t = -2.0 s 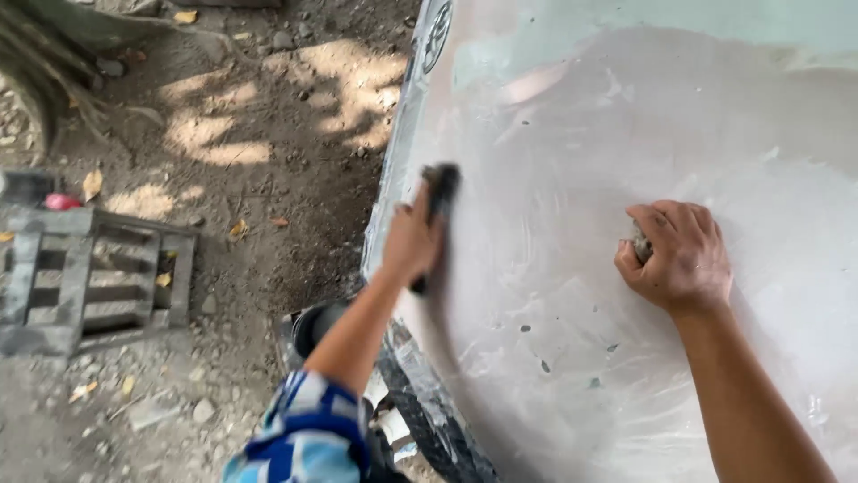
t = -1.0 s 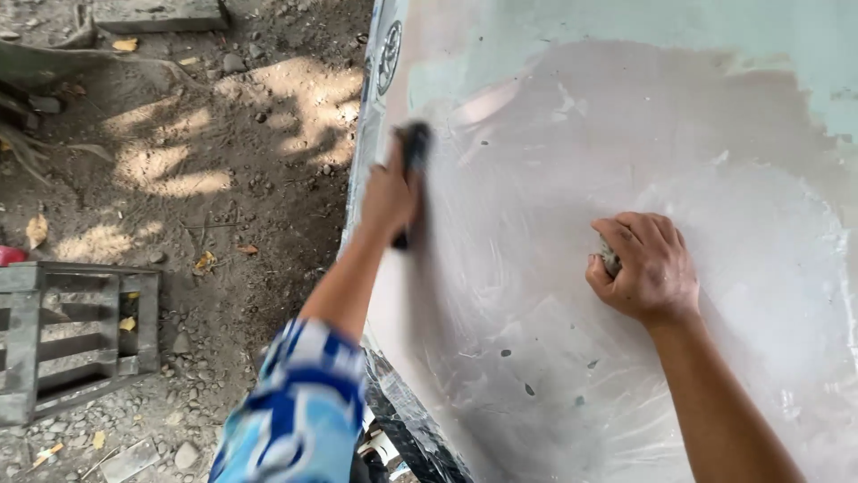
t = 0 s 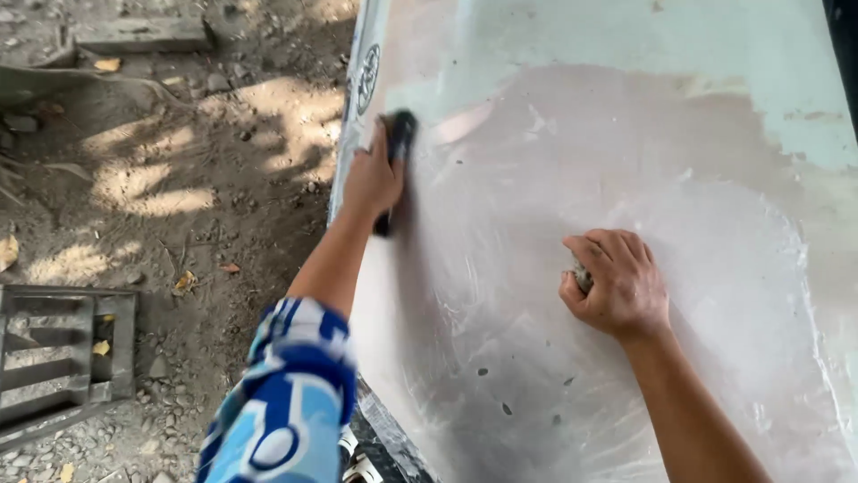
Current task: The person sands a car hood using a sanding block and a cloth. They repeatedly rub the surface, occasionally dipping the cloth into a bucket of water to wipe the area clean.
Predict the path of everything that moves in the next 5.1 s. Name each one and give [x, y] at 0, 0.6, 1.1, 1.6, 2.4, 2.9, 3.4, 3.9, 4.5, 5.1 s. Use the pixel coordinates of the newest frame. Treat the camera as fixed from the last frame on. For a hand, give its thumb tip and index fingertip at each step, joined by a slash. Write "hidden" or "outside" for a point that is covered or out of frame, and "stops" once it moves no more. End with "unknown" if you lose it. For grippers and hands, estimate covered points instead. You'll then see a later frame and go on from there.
black sanding block: [393, 172] [402, 183] [395, 180] [393, 196] [392, 177] [403, 155] [389, 199] [398, 219] [400, 231] [434, 324]
left hand: [405, 171]/[388, 137] [409, 179]/[384, 147] [403, 184]/[376, 149] [400, 189]/[374, 156] [407, 171]/[387, 138] [423, 155]/[409, 120] [404, 200]/[385, 168] [407, 218]/[388, 185] [414, 241]/[396, 204] [426, 316]/[411, 272]
right hand: [576, 274]/[573, 244] [577, 272]/[574, 245] [575, 270]/[571, 242] [577, 263]/[572, 237] [578, 267]/[575, 239] [581, 268]/[576, 240] [580, 270]/[577, 245] [581, 270]/[576, 245] [580, 264]/[578, 245] [582, 257]/[580, 238]

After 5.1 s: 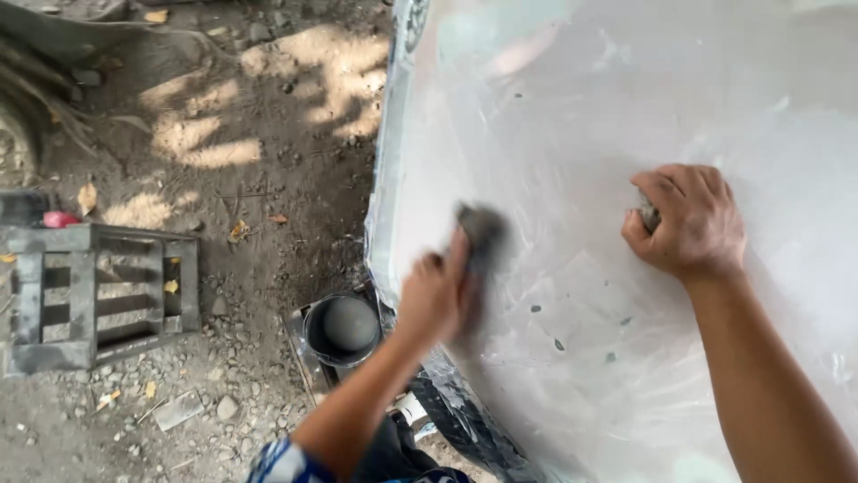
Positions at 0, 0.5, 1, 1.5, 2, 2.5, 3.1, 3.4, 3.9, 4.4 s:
black sanding block: [469, 266] [467, 242] [468, 227] [454, 204] [427, 213] [425, 206] [433, 137] [462, 182] [453, 215] [431, 221]
crumpled grey cloth: [649, 213] [650, 203] [644, 201] [644, 196] [641, 201] [642, 201] [646, 203] [646, 205] [646, 205] [646, 217]
left hand: [462, 257]/[447, 210] [466, 243]/[458, 197] [468, 230]/[457, 185] [462, 216]/[447, 170] [435, 208]/[415, 161] [434, 202]/[412, 159] [436, 134]/[416, 95] [459, 180]/[445, 131] [450, 208]/[431, 166] [438, 206]/[415, 167]

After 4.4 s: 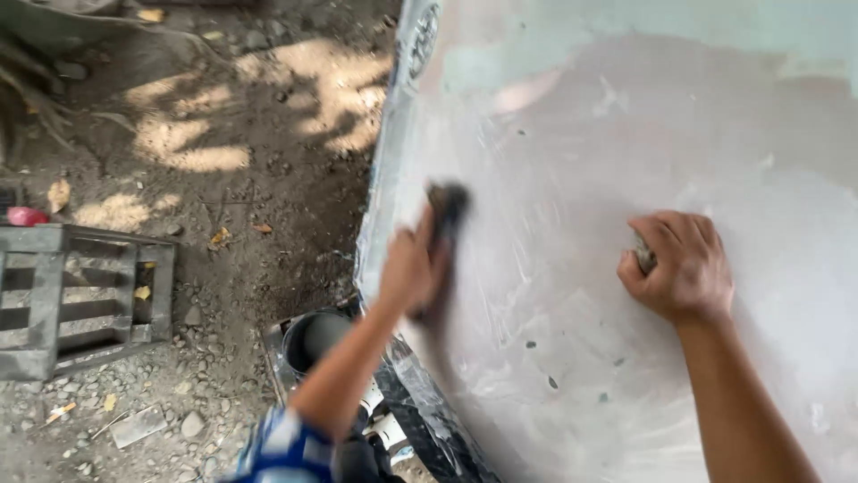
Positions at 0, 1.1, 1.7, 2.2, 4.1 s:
black sanding block: [437, 247] [420, 260] [407, 178] [453, 173] hidden
crumpled grey cloth: [643, 255] [649, 226] [645, 239] [639, 241] [561, 387]
left hand: [445, 233]/[425, 195] [427, 259]/[407, 215] [423, 170]/[401, 133] [467, 192]/[459, 148] unknown
right hand: [639, 241]/[640, 216] [640, 229]/[641, 207] [638, 229]/[638, 207] [631, 235]/[632, 208] [560, 400]/[566, 343]

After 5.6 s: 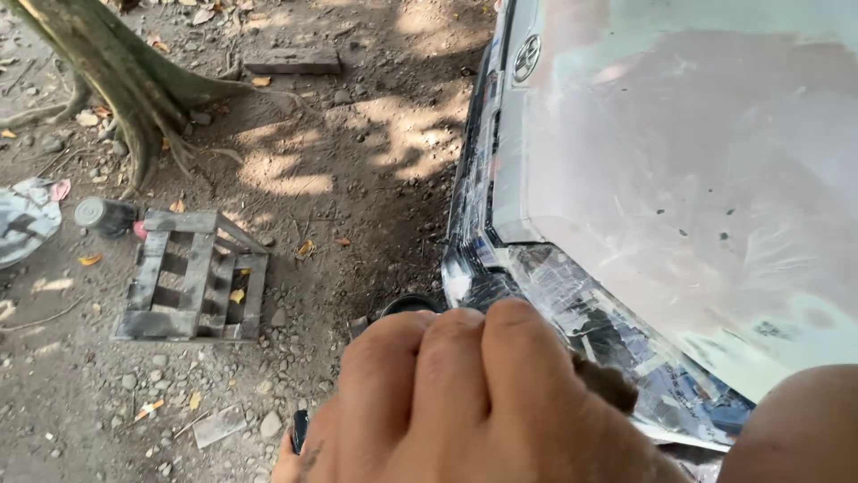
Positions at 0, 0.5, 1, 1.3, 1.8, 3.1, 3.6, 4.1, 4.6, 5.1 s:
black sanding block: [299, 432] [315, 377] [318, 369] [356, 372] [392, 295] [375, 274] [409, 256] [462, 230] [432, 271] [431, 287]
crumpled grey cloth: [601, 382] [381, 314] [456, 287] [465, 313] [436, 262] [411, 264] [413, 261] [610, 165] [618, 44] [558, 163]
right hand: [357, 395]/[464, 356] [386, 353]/[360, 285] [462, 287]/[467, 275] [474, 291]/[474, 298] [441, 258]/[445, 255] [410, 256]/[407, 259] [420, 248]/[407, 245] [595, 189]/[619, 147] [595, 58]/[608, 43] [552, 171]/[549, 159]

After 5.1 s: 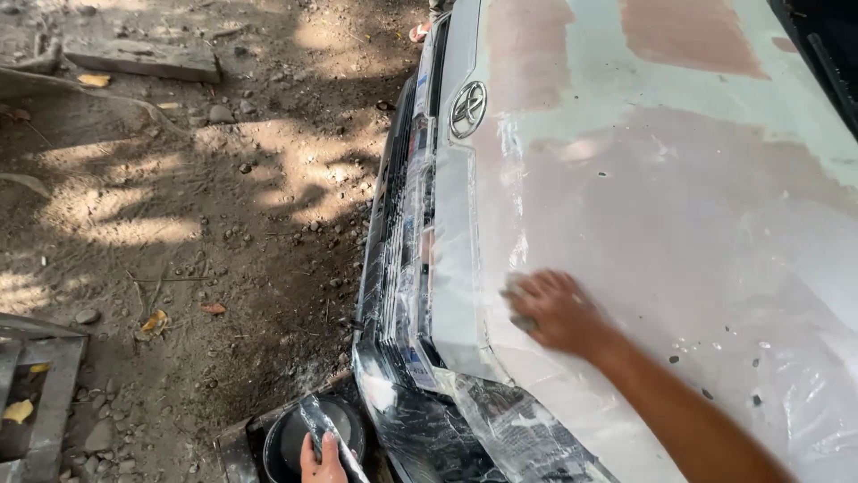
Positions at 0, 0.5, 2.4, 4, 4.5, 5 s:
black sanding block: [331, 441] outside hidden hidden hidden [313, 349]
crumpled grey cloth: [526, 309] [578, 203] [293, 452] [299, 438] [601, 265] outside
left hand: [325, 433]/[310, 438] [276, 470]/[264, 467] unknown
right hand: [518, 321]/[512, 300] [571, 213]/[581, 204] [433, 415]/[418, 375] [313, 437]/[279, 461] [569, 280]/[579, 242] outside

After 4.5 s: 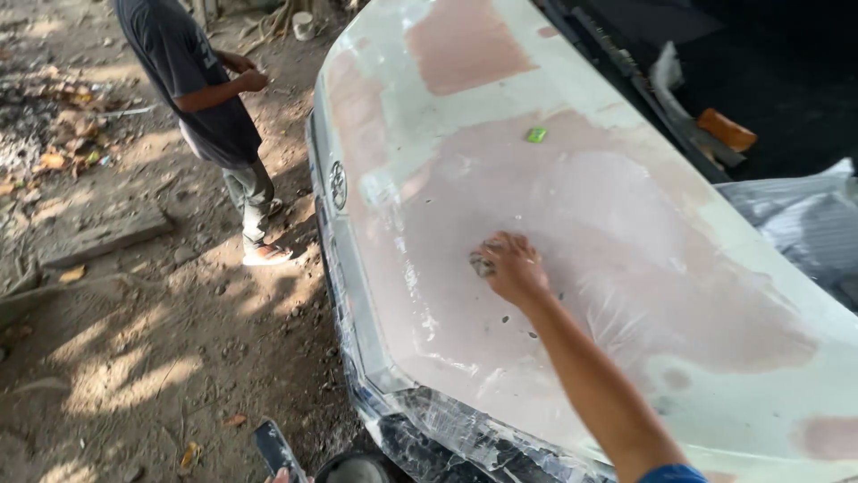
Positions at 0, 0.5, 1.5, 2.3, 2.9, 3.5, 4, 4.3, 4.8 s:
black sanding block: hidden [343, 408] [628, 313] [653, 248] [644, 244] [620, 249] [631, 237] stops
crumpled grey cloth: [485, 260] outside [721, 264] outside outside stops
small green packet: [536, 136] [536, 136] [536, 136] [536, 136] [536, 136] [624, 146] outside outside outside
right hand: [485, 276]/[479, 245] outside [697, 283]/[714, 244] [829, 315]/outside [705, 172]/[696, 175] [613, 153]/[610, 143] outside outside outside

